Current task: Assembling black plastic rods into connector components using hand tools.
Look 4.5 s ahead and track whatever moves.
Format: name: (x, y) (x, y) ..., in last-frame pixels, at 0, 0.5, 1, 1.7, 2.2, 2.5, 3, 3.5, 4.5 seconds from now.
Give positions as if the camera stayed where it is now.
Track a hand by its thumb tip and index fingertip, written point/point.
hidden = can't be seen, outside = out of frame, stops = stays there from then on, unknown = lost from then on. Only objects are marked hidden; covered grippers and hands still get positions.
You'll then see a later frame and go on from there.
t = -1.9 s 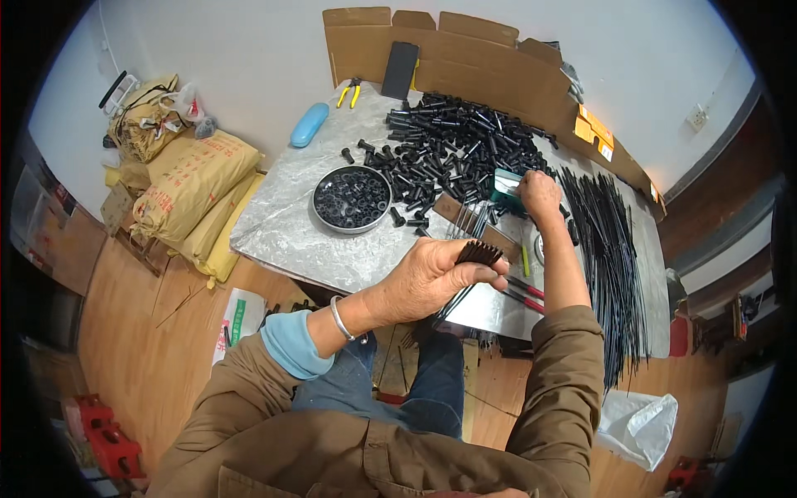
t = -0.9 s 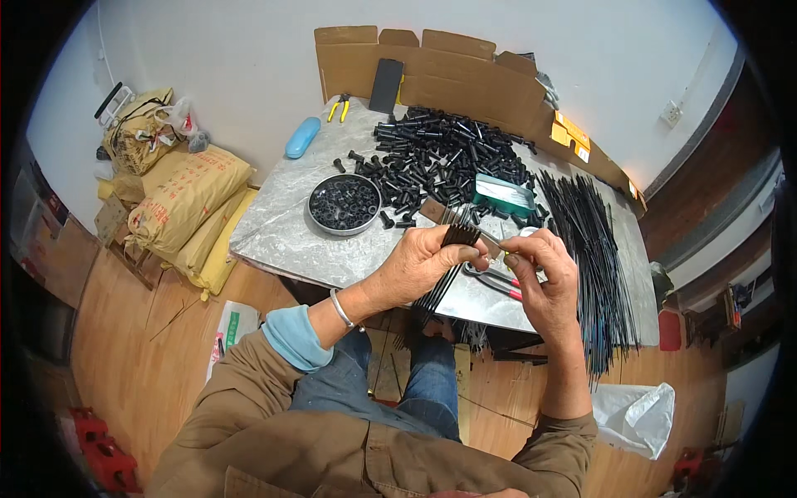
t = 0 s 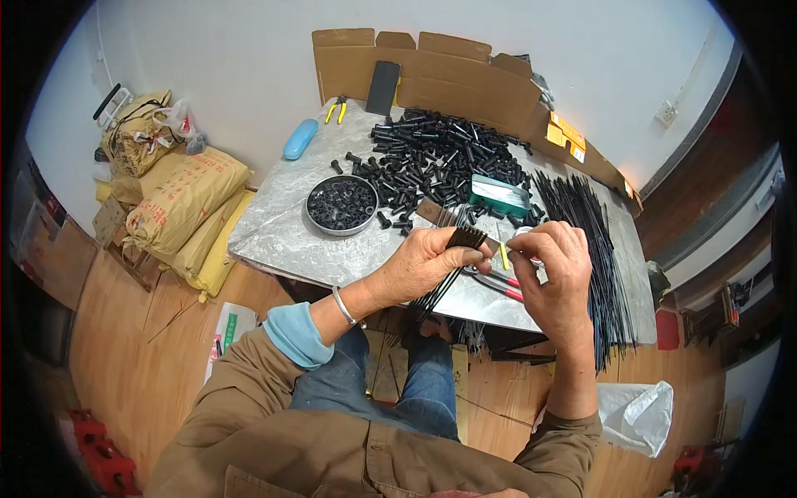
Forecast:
bundle of hinged black rods: (451, 269) (456, 274) (455, 277) (453, 281) (444, 279) (440, 274) (438, 273) (436, 276) (465, 277)
thin metal pin: (496, 242) (503, 245) (502, 247) (493, 242) (478, 229) (469, 225) (468, 224) (499, 223) (540, 221)
left hand: (478, 254)/(490, 255) (484, 260)/(496, 260) (484, 264)/(499, 256) (487, 268)/(498, 269) (481, 256)/(490, 263) (474, 243)/(486, 251) (475, 245)/(486, 251) (478, 254)/(482, 256) (443, 322)/(456, 269)
right hand: (521, 254)/(522, 248) (521, 256)/(526, 251) (522, 255)/(525, 251) (496, 252)/(501, 229) (479, 241)/(483, 224) (483, 234)/(486, 221) (482, 233)/(486, 221) (470, 234)/(474, 217) (461, 194)/(469, 197)

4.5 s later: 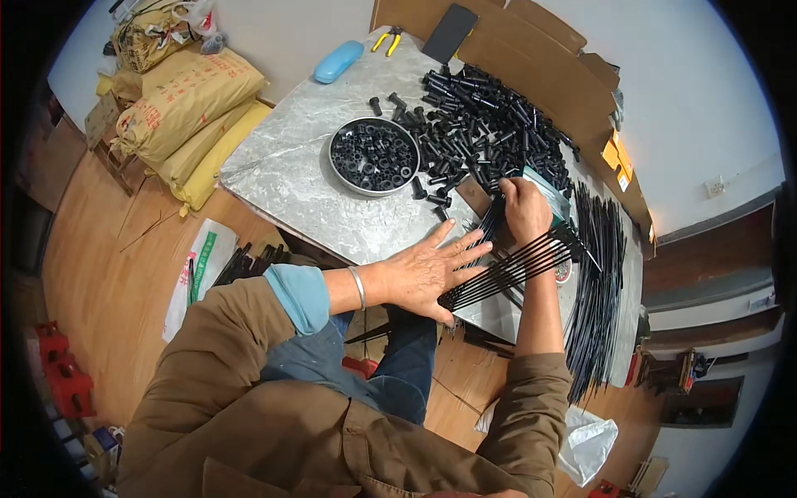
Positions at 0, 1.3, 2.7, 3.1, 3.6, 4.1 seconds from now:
bundle of hinged black rods: (488, 279) (469, 295) (450, 294) (442, 291) (442, 294) (450, 297)
thin metal pin: (585, 251) (532, 293) (478, 293) (459, 296) (462, 296) (483, 294)
left hand: (450, 320)/(482, 267) (439, 328)/(473, 274) (434, 333)/(476, 279) stops
right hand: (507, 183)/(512, 187) (529, 217)/(530, 208) (527, 237)/(524, 231) (526, 235)/(524, 229) (525, 236)/(522, 229) (524, 226)/(523, 221)

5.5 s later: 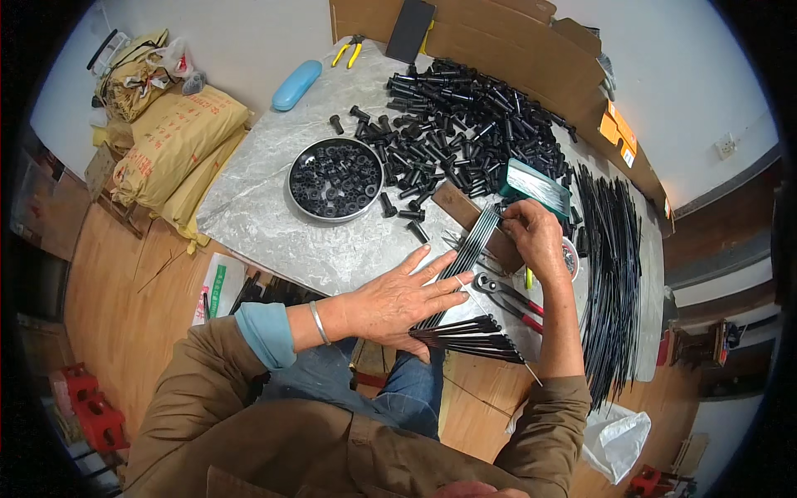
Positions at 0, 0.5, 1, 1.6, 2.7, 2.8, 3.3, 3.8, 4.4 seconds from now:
thin metal pin: (516, 352) (525, 350) (528, 357) (541, 320) (502, 347) (502, 347) hidden hidden hidden
thin metal pin: hidden hidden hidden hidden (546, 188) (557, 187) (505, 234) (503, 230) (499, 226)
right hand: (513, 223)/(513, 215) (511, 224)/(511, 217) (512, 219)/(512, 214) (508, 218)/(509, 215) (553, 191)/(555, 190) (556, 199)/(557, 196) (534, 255)/(532, 246) (532, 252)/(528, 245) (529, 244)/(522, 237)

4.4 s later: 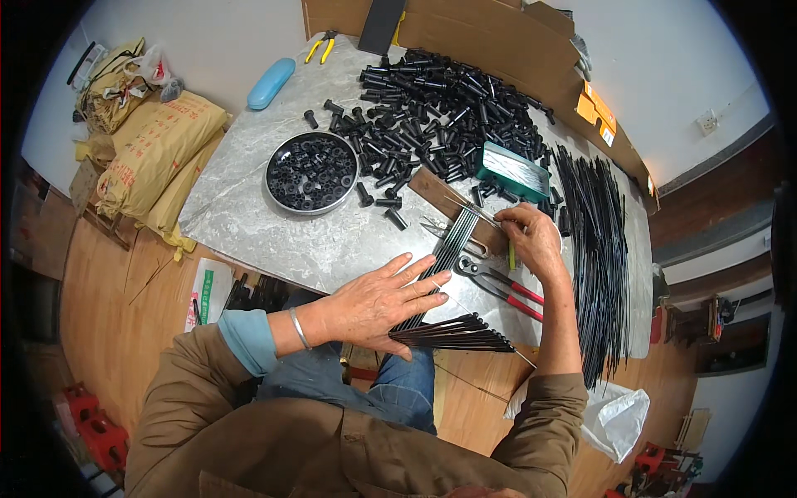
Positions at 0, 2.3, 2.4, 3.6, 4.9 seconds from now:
bundle of hinged black rods: hidden (321, 388) (325, 385) (389, 366) (385, 430)
thin metal pin: (470, 209) hidden hidden hidden (411, 338)
thin metal pin: (478, 209) hidden hidden hidden (437, 371)
right hand: (509, 225)/(502, 219) (349, 450)/(343, 434) (354, 451)/(348, 433) (351, 413)/(354, 398) (442, 375)/(443, 372)

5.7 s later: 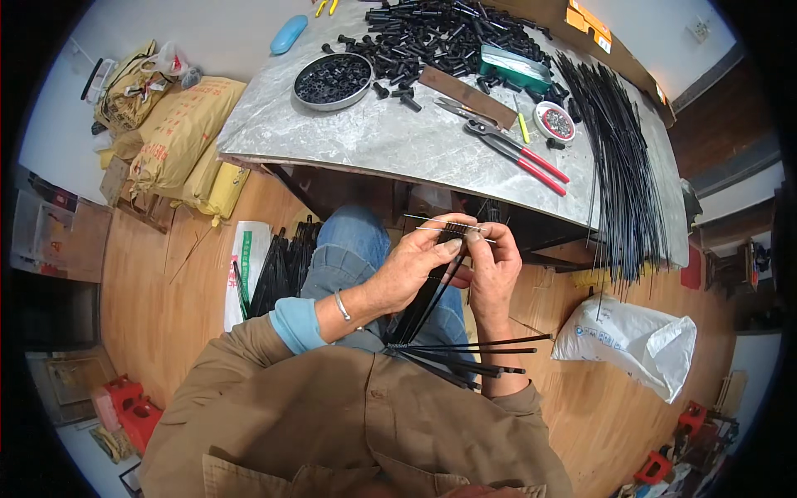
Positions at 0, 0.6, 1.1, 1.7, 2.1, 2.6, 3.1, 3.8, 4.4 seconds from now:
bundle of hinged black rods: (423, 299) (424, 299) (425, 301) (423, 307) (420, 307) (415, 308) (408, 303) (410, 296) (424, 271)
thin metal pin: (536, 354) (548, 352) (552, 352) (555, 349) (550, 338) (556, 330) (543, 315) hidden hidden
thin metal pin: (440, 220) (443, 222) (442, 223) (445, 226) (443, 222) (451, 220) (443, 216) (454, 228) (463, 214)
left hand: (460, 242)/(474, 223) (465, 244)/(477, 226) (469, 247)/(480, 228) (468, 250)/(481, 231) (462, 247)/(475, 232) (452, 238)/(465, 232) (441, 230)/(457, 231) (437, 247)/(448, 239) (453, 40)/(444, 41)
right hand: (473, 235)/(474, 233) (484, 235)/(484, 233) (485, 238)/(486, 236) (486, 241)/(488, 237) (495, 227)/(488, 228) (499, 221)/(489, 226) (477, 225)/(477, 242) (432, 282)/(427, 263) (429, 239)/(420, 234)

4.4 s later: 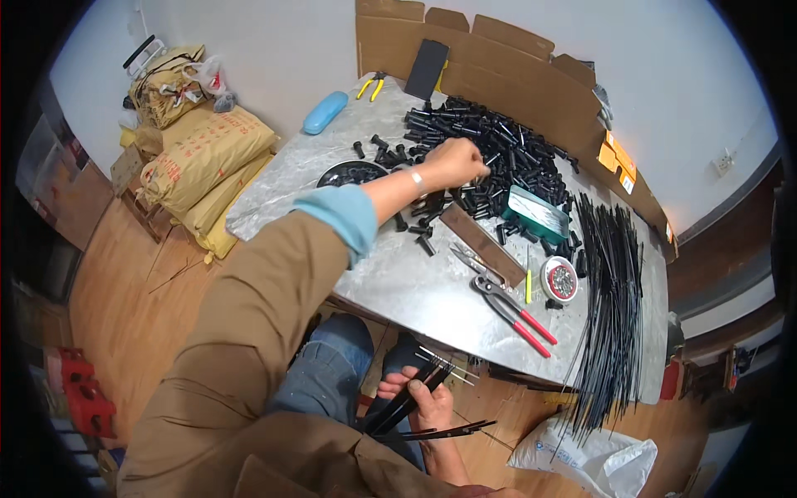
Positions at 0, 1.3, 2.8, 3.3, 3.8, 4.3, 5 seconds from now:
bundle of hinged black rods: (401, 406) (405, 399) (375, 423) (372, 424) (375, 423) (371, 424) (381, 410)
thin metal pin: (450, 362) hidden (430, 363) (428, 364) (429, 363) stops
thin metal pin: (445, 370) hidden (426, 371) stops
black plastic tubular connector: hidden (478, 178) (393, 322) (392, 321) (395, 323) (386, 318) (364, 337)
left hand: (485, 174)/(475, 171) (470, 189)/(473, 176) (412, 339)/(422, 331) (415, 339)/(415, 335) (420, 343)/(415, 338) (413, 336)/(411, 335) (395, 361)/(394, 345)
right hand: (412, 381)/(404, 370) (424, 371)/(414, 361) (400, 383)/(392, 379) (402, 383)/(391, 375) (399, 382)/(393, 373) (394, 379)/(391, 372) (391, 381)/(389, 373)

